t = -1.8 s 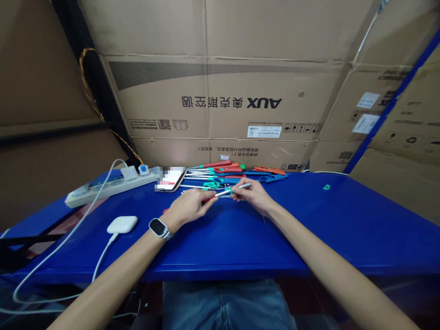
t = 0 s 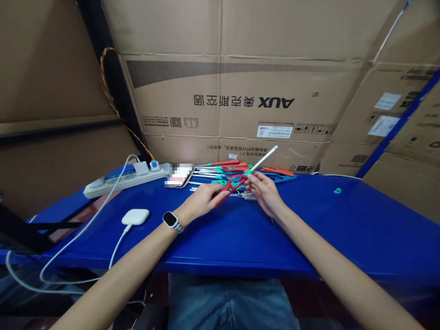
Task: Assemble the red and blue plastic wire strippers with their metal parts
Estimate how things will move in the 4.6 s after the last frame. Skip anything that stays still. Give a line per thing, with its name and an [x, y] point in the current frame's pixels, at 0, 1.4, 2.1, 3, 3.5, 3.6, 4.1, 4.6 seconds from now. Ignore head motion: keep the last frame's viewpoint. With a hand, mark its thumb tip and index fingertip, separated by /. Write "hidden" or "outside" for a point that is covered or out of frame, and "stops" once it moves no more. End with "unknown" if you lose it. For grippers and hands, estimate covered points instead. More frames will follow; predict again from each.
red long-nozzle lighter tool: [235, 182] [222, 207] [214, 209] stops
small green collar: [248, 172] hidden hidden [197, 209] hidden hidden hidden hidden
small purple-handled screwdriver: [270, 215] hidden [247, 176] [230, 173] [245, 173] [245, 173] [242, 175] [249, 182]
left hand: [229, 193]/[221, 202] [233, 197]/[223, 207] [235, 197]/[230, 196] [214, 182]/[210, 189] [227, 192]/[224, 188] [227, 192]/[225, 190] [227, 193]/[226, 195] [241, 213]/[240, 204]
right hand: [247, 176]/[246, 178] [253, 189]/[248, 186] [246, 177]/[250, 177] [222, 173]/[224, 176] [241, 166]/[239, 172] [241, 167]/[240, 172] [236, 171]/[237, 175] [243, 173]/[245, 179]

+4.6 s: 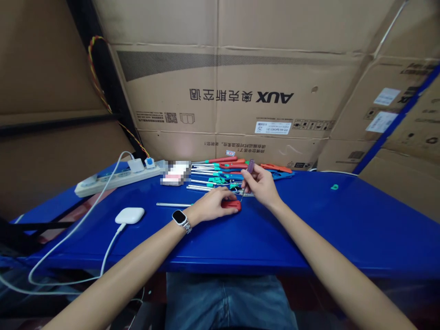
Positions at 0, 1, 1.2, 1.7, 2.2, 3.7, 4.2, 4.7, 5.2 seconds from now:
small purple-handled screwdriver: [247, 179] [238, 181] stops
left hand: [239, 211]/[237, 202] [237, 206]/[235, 201] [238, 174]/[234, 170] [243, 170]/[247, 171] [246, 170]/[247, 169] [240, 170]/[245, 165] [239, 209]/[235, 204] stops
right hand: [241, 170]/[243, 176] [232, 181]/[237, 186] [231, 181]/[236, 185] [237, 180]/[236, 185] [234, 181]/[232, 176] [237, 181]/[237, 180] [237, 179]/[235, 169] [236, 169]/[249, 170] [236, 168]/[247, 171]

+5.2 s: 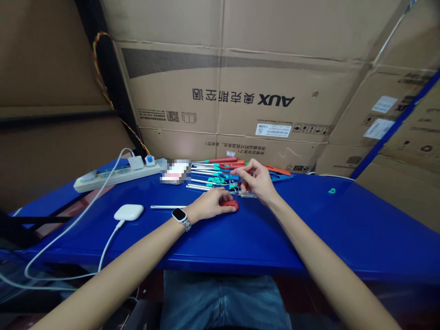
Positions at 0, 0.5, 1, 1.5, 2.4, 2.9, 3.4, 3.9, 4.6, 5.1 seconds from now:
red long-nozzle lighter tool: [210, 206] [210, 207] [211, 206] [210, 206] [211, 206] [210, 207] [211, 207] [214, 206] [229, 175] [224, 167]
small purple-handled screwdriver: [240, 182] [239, 182] [238, 182] [239, 182] [240, 182] [239, 182] [236, 181] [264, 203] [263, 207] [263, 207]
left hand: [238, 210]/[232, 205] [238, 210]/[233, 205] [237, 209]/[232, 205] [239, 209]/[232, 206] [238, 209]/[233, 206] [238, 210]/[232, 205] [238, 209]/[232, 204] [226, 211]/[224, 204] [230, 189]/[236, 173] [218, 189]/[220, 185]
right hand: [236, 169]/[247, 172] [237, 169]/[244, 173] [237, 172]/[237, 175] [239, 169]/[234, 172] [237, 168]/[242, 174] [240, 169]/[235, 174] [229, 178]/[232, 178] [261, 196]/[269, 206] [243, 183]/[238, 178] [240, 177]/[238, 172]

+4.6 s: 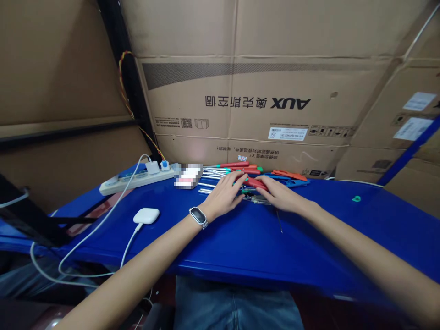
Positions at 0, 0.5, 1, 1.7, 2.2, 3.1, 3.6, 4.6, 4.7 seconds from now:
red long-nozzle lighter tool: [242, 181] [235, 171] [238, 178] stops
blue plastic handle half: hidden hidden hidden hidden hidden [287, 182] [279, 187] [235, 208] [234, 208]
blue plastic handle half: hidden hidden hidden hidden hidden hidden [284, 181] [247, 194] [244, 192]
orange plastic handle halves: [289, 175] [289, 175] [289, 175] [289, 175] [289, 175] [289, 175] [296, 176] [299, 182] [299, 182]
left hand: [243, 195]/[249, 178] [230, 194]/[232, 190] [226, 197]/[226, 195] [227, 198]/[227, 195] [227, 194]/[227, 192] [284, 185]/[283, 183] [272, 185]/[275, 186] [228, 185]/[229, 188] [223, 182]/[222, 186]
right hand: [256, 189]/[251, 183] [252, 182]/[249, 177] [250, 180]/[251, 177] [248, 180]/[249, 178] [253, 180]/[252, 176] [294, 188]/[287, 179] [290, 191]/[286, 186] [238, 195]/[232, 193] [242, 193]/[238, 185]

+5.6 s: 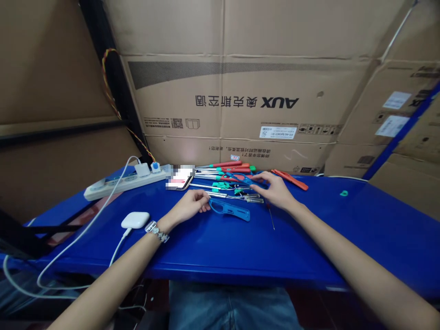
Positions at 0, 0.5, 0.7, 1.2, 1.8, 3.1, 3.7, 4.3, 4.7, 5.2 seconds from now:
blue plastic handle half: [250, 182] [235, 174] [235, 175] [233, 184] [234, 167] [239, 172] stops
metal nozzle tube with wired mechanism: [217, 194] [217, 194] [221, 195] [223, 196] [221, 195] [221, 198] [222, 198] [220, 205] [205, 208] [209, 198]
left hand: [214, 197]/[209, 202] [213, 200]/[212, 204] [217, 196]/[219, 196] [223, 193]/[224, 195] [223, 193]/[223, 195] [222, 176]/[229, 174] [217, 187]/[222, 188] [218, 198]/[218, 197] [228, 211]/[226, 211] [225, 212]/[226, 217]
right hand: [252, 184]/[251, 180] [237, 175]/[237, 173] [239, 177]/[237, 172] [232, 187]/[234, 183] [239, 171]/[238, 172] [240, 194]/[240, 173] [237, 197]/[236, 189] [232, 208]/[232, 210] [229, 205]/[231, 211] [234, 208]/[230, 205]

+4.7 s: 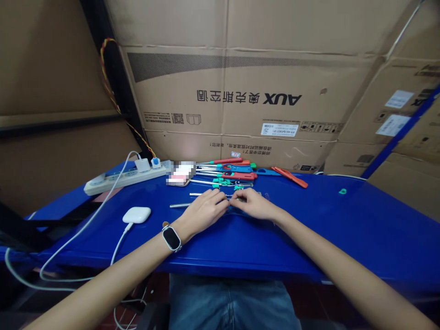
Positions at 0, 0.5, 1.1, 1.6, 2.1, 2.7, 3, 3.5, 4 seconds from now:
metal nozzle tube with wired mechanism: [206, 204] [209, 194] [208, 198] [205, 200] [204, 203] stops
left hand: [228, 207]/[226, 208] [226, 209]/[226, 213] [224, 209]/[225, 215] [223, 213]/[227, 217] [228, 217]/[229, 219] stops
right hand: [230, 201]/[231, 207] [234, 205]/[230, 202] [232, 205]/[229, 206] [232, 208]/[226, 205] [237, 204]/[227, 195] [240, 209]/[232, 204] [240, 208]/[235, 208] [242, 210]/[239, 209] [242, 210]/[239, 211]

